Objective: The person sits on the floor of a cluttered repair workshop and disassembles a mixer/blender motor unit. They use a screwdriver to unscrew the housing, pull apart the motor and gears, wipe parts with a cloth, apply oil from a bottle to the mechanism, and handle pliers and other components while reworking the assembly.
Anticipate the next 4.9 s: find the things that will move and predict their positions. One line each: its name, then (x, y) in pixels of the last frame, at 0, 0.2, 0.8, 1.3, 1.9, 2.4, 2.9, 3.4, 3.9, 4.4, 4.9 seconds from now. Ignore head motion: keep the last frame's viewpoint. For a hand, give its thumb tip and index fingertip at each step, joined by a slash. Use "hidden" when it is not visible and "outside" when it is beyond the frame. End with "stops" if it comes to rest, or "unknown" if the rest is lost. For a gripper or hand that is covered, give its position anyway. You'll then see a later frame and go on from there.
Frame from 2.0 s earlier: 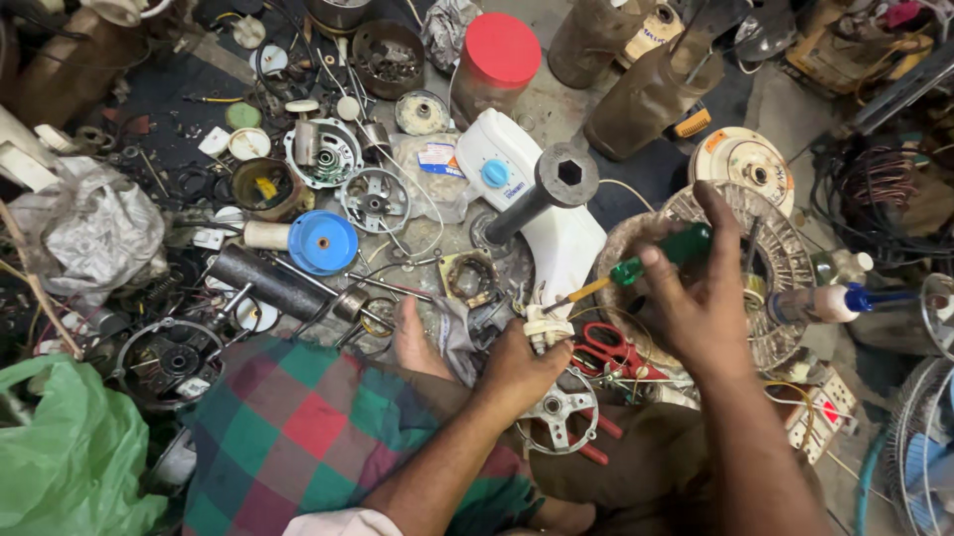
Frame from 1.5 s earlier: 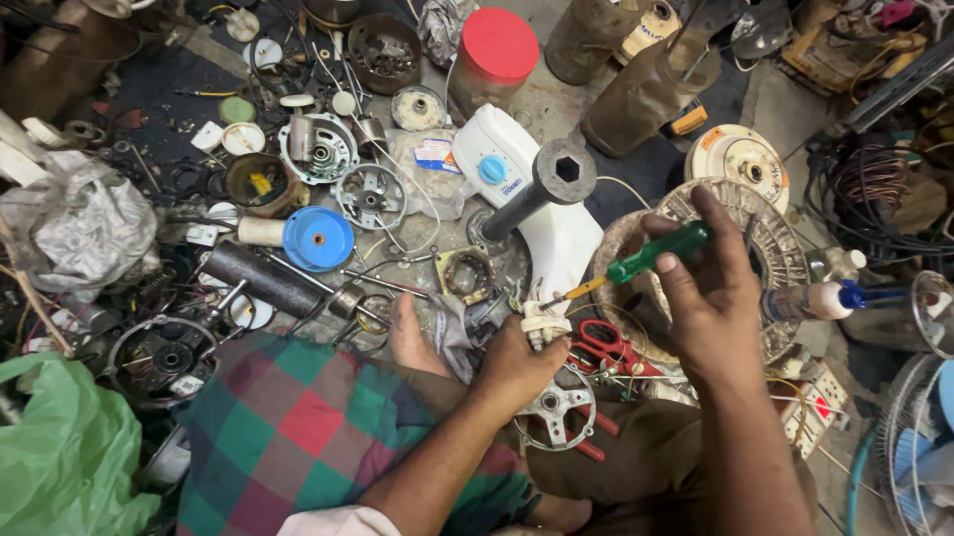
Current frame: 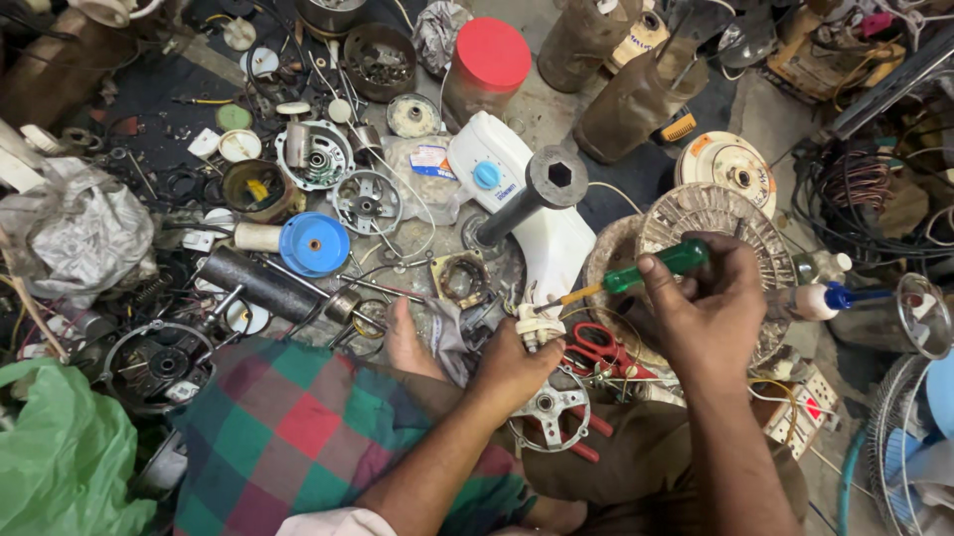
green-handled screwdriver: (619, 280) (716, 286) (612, 432) (612, 430) (677, 433) (654, 439) (647, 434) (563, 425) (482, 417) stops
white fan stand with blue knob: (532, 213) (532, 214) (533, 212) (531, 211) (531, 206) (548, 221) (554, 215) (558, 225) (545, 214) (537, 219) (553, 216)
silver spoked motor end cover: (547, 405) (555, 401) (561, 394) (574, 388) (598, 364) (630, 347) (676, 321) (662, 346) (575, 336) (563, 366) (502, 389)
left hand: (561, 340)/(539, 329) (542, 311)/(540, 326) (543, 303)/(550, 333) (541, 300)/(539, 335) (539, 294)/(552, 307) (583, 361)/(611, 279) (612, 292)/(636, 254) (578, 324)/(620, 247) (514, 291)/(552, 233) (488, 247)/(476, 203) (514, 322)/(516, 294)
right hand: (650, 262)/(695, 240) (754, 271)/(783, 244) (566, 416)/(584, 391) (563, 419)/(601, 374) (625, 375)/(637, 342) (654, 324)/(644, 308) (586, 393)/(604, 351) (565, 380)/(575, 348) (546, 352)/(560, 326) (553, 330)/(579, 269) (536, 339)/(546, 289)

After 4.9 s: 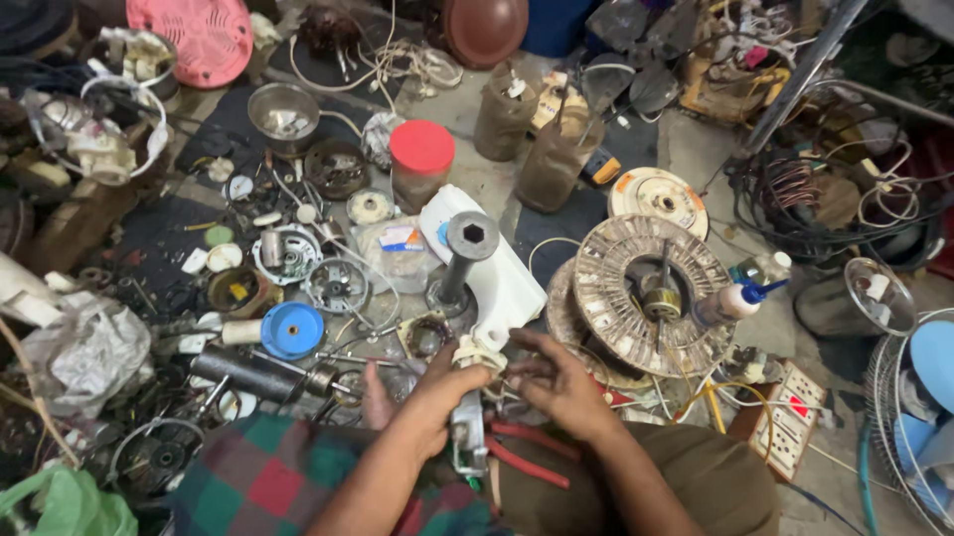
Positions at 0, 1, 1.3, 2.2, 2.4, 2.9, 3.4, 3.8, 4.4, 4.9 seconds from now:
white fan stand with blue knob: (492, 268) (507, 196) (507, 177) (496, 181) stops
silver spoked motor end cover: (471, 432) (520, 412) (564, 370) stops
square motor stator with windings: (426, 338) (426, 338) (426, 338) (426, 338) (427, 337) (428, 334) (431, 330) (423, 329) (408, 330) (416, 328)
dark round motor bearing cover: hidden hidden hidden hidden hidden (471, 365) (471, 365) (441, 356) (445, 354) (447, 371)
red-handled pliers: (517, 448) (517, 448) (517, 448) (517, 448) (517, 448) (517, 448) (501, 450) (520, 502) (514, 528) (514, 528)
grey wiping cloth: (440, 396) (440, 396) (440, 396) (440, 396) (440, 396) (440, 396) (440, 396) (440, 396) (456, 404) (583, 443)
large ribbed beige spool: (653, 295) (591, 299) (578, 297) stops
left hand: (489, 371)/(491, 344) (493, 360)/(500, 301) (529, 331)/(525, 274) (516, 283)/(504, 262) (448, 269)/(445, 264) (427, 317)/(400, 296) (431, 325)/(408, 314) (425, 327)/(390, 293) (427, 321)/(376, 298) (448, 318)/(403, 291)
right hand: (518, 384)/(520, 335) (652, 305)/(650, 283) (640, 309)/(643, 284) (642, 320)/(689, 284) (653, 327)/(695, 298) (541, 452)/(547, 422) (516, 469)/(525, 438) outside/(543, 508) (464, 419)/(477, 385) (657, 428)/(680, 417)

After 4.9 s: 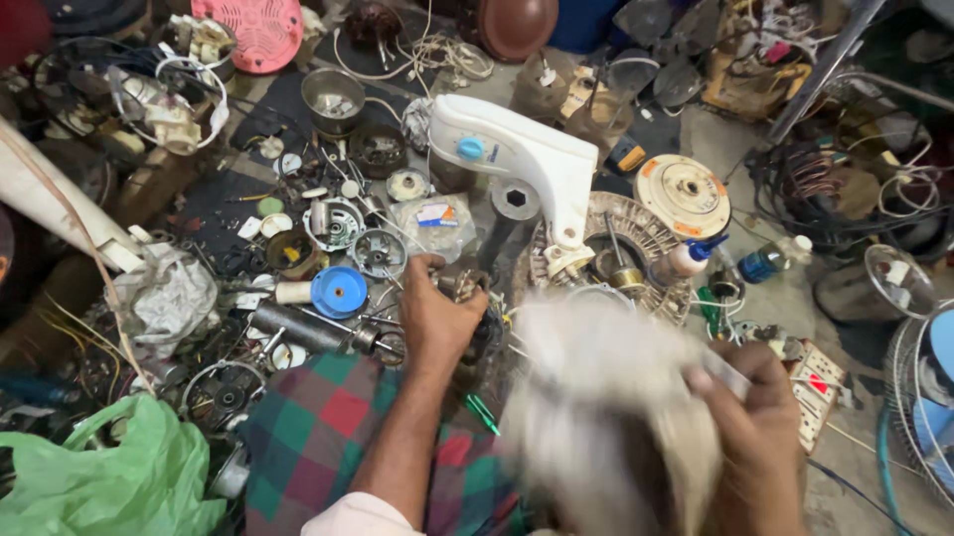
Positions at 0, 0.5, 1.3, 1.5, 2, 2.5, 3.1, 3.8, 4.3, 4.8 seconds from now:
square motor stator with windings: (458, 286) hidden hidden hidden hidden (443, 297) (457, 310) stops
dark round motor bearing cover: (480, 337) hidden hidden hidden hidden hidden (518, 336) (493, 340) stops
grey wiping cloth: (611, 402) (475, 321) (465, 318) (466, 321) (445, 305) (491, 316) (529, 406) (573, 400) (580, 450) (580, 450)
left hand: (480, 289)/(439, 262) (510, 320)/(493, 281) (430, 281)/(468, 266) (430, 277)/(470, 267) (418, 282)/(461, 274) (411, 276)/(463, 272) (407, 278)/(446, 270) (395, 270)/(448, 266) (394, 264)/(445, 265) (400, 259)/(448, 264)
right hand: (682, 391)/(704, 383) (522, 304)/(486, 315) (496, 310)/(486, 310) (500, 315)/(487, 315) (498, 357)/(489, 319) (496, 358)/(511, 334) (575, 498)/(571, 462) (564, 483)/(560, 430) (615, 476)/(605, 458) (506, 352)/(497, 348)

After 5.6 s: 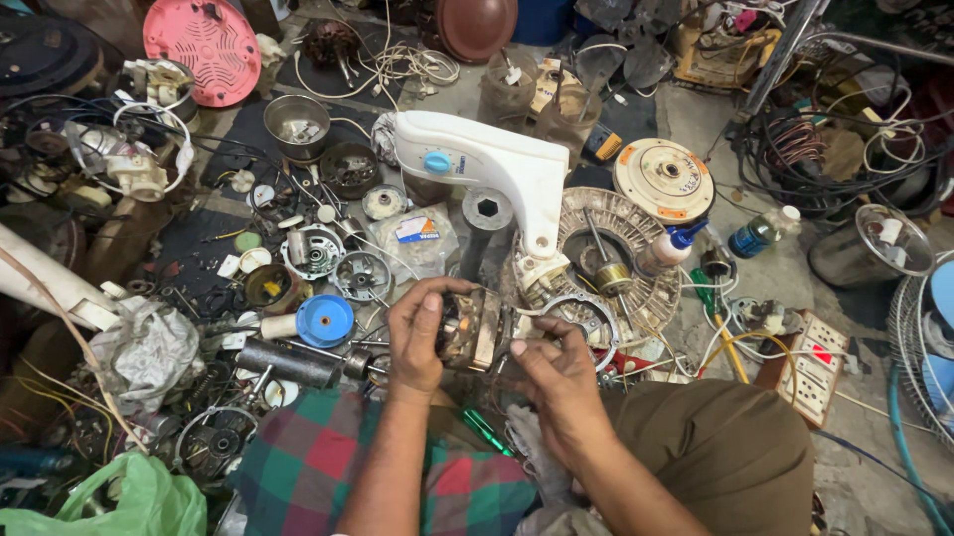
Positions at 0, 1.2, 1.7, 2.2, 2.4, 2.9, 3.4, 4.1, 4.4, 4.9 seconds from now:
white fan stand with blue knob: (501, 158) (481, 182) stops
silver spoked motor end cover: (581, 328) (566, 308) (571, 307) (578, 306) (569, 301) (570, 296) hidden hidden hidden hidden
square motor stator with windings: (471, 329) (508, 327) (514, 327) (540, 341) (543, 342) (558, 336) (572, 337) stops
dark round motor bearing cover: (507, 342) hidden (521, 330) (537, 341) (540, 344) (551, 339) stops
white oil bottle with blue nozzle: (666, 247) (666, 247) (666, 247) (666, 247) (671, 251) (706, 294) (602, 350) (596, 342) (593, 341) (596, 348)
left hand: (433, 296)/(462, 290) (517, 329)/(490, 273) (553, 370)/(490, 301) (569, 389)/(508, 300) (572, 391)/(512, 298) (588, 386)/(520, 292) (596, 390)/(530, 293) stops
right hand: (520, 347)/(536, 323) (526, 349)/(532, 306) (534, 331)/(541, 297) (685, 300)/(728, 266) (651, 268)/(679, 243) (714, 339)/(750, 269) (655, 385)/(677, 328) (652, 376)/(676, 325) (637, 376)/(667, 320) (640, 381)/(664, 325)

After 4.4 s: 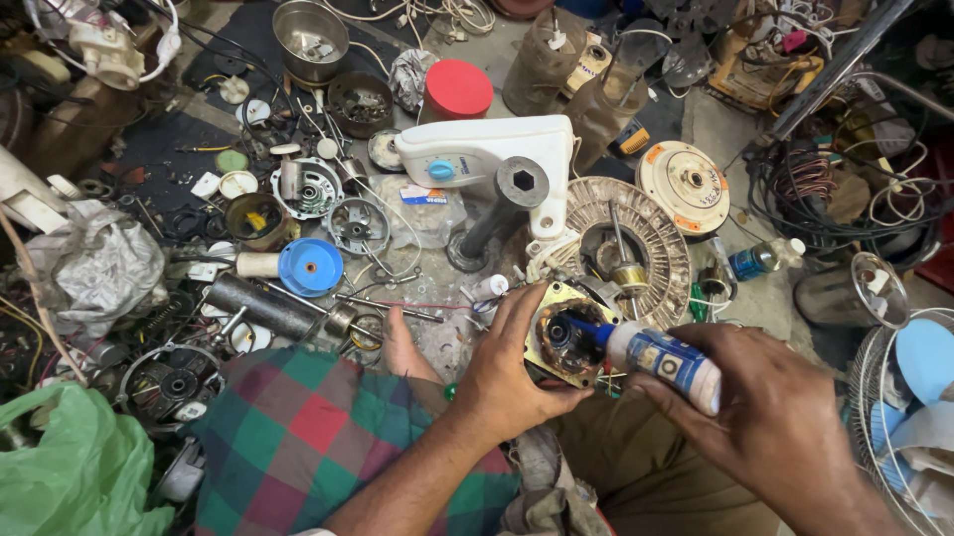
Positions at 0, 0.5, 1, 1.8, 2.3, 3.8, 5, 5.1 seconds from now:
square motor stator with windings: (572, 335) (572, 334) (572, 334) (571, 335) (571, 335) (512, 314) (522, 327) (527, 335)
dark round motor bearing cover: (559, 333) (557, 332) (559, 332) (558, 333) (558, 333) (517, 318) (524, 329) (525, 334)
white oil bottle with blue nozzle: (663, 362) (658, 368) (664, 377) (658, 371) (661, 372) (707, 350) (689, 250) (692, 248)
left hand: (586, 391)/(543, 280) (586, 391)/(541, 280) (585, 391)/(542, 281) (586, 393)/(543, 280) (585, 392)/(541, 280) (541, 368)/(487, 274) (553, 387)/(491, 283) (552, 396)/(494, 286)
right hand: (638, 386)/(679, 335) (638, 391)/(674, 339) (648, 403)/(681, 359) (644, 398)/(681, 353) (646, 388)/(683, 352) (699, 344)/(702, 348) (663, 263)/(696, 243) (662, 262)/(703, 242)

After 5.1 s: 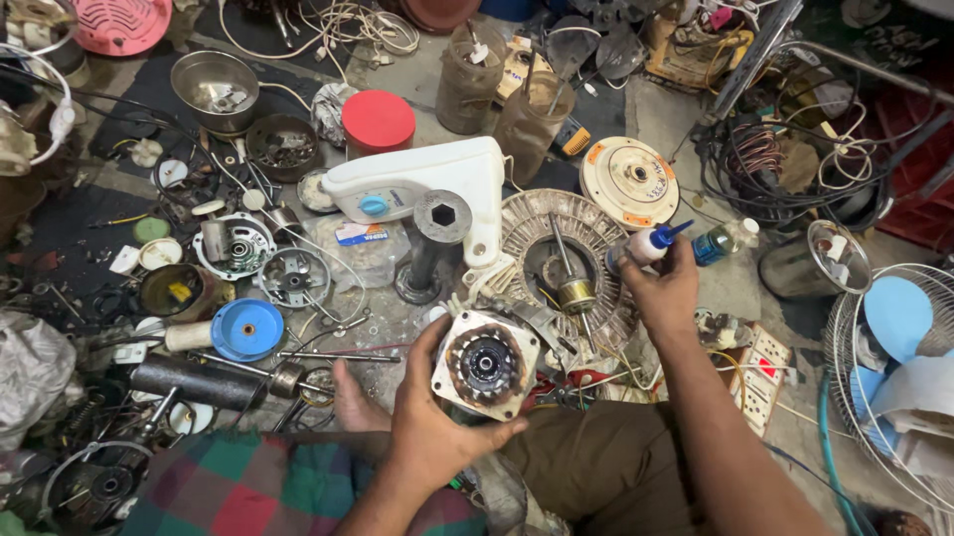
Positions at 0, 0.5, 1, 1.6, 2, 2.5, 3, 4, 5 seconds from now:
silver spoked motor end cover: (537, 325) (525, 321) (536, 318) (537, 311) (537, 313) (542, 317) (537, 312) (528, 306) (552, 323)
square motor stator with windings: (486, 365) (495, 370) (511, 369) (513, 367) (517, 369) (518, 369) (518, 365) (508, 357) (496, 345)
dark round motor bearing cover: (484, 365) (488, 368) (500, 372) (493, 408) (496, 409) (496, 409) (496, 405) (487, 398) (474, 382)
metal rotor with shaft: (575, 295) (573, 282) (542, 429) (495, 403) (483, 410) (493, 404) (485, 404) (479, 391) (476, 365)
left hand: (520, 425)/(446, 319) (524, 427)/(455, 319) (537, 425)/(475, 314) (542, 421)/(483, 312) (541, 426)/(485, 313) (539, 423)/(487, 315) (542, 425)/(489, 314) (538, 414)/(481, 310) (521, 398)/(468, 316)
right hand: (623, 260)/(661, 233) (560, 288)/(580, 266) (570, 419)/(599, 352) (523, 401)/(539, 351) (575, 376)/(566, 340) (572, 362)/(581, 348) (569, 355)/(564, 338) (539, 340)/(566, 327) (675, 275)/(660, 281)

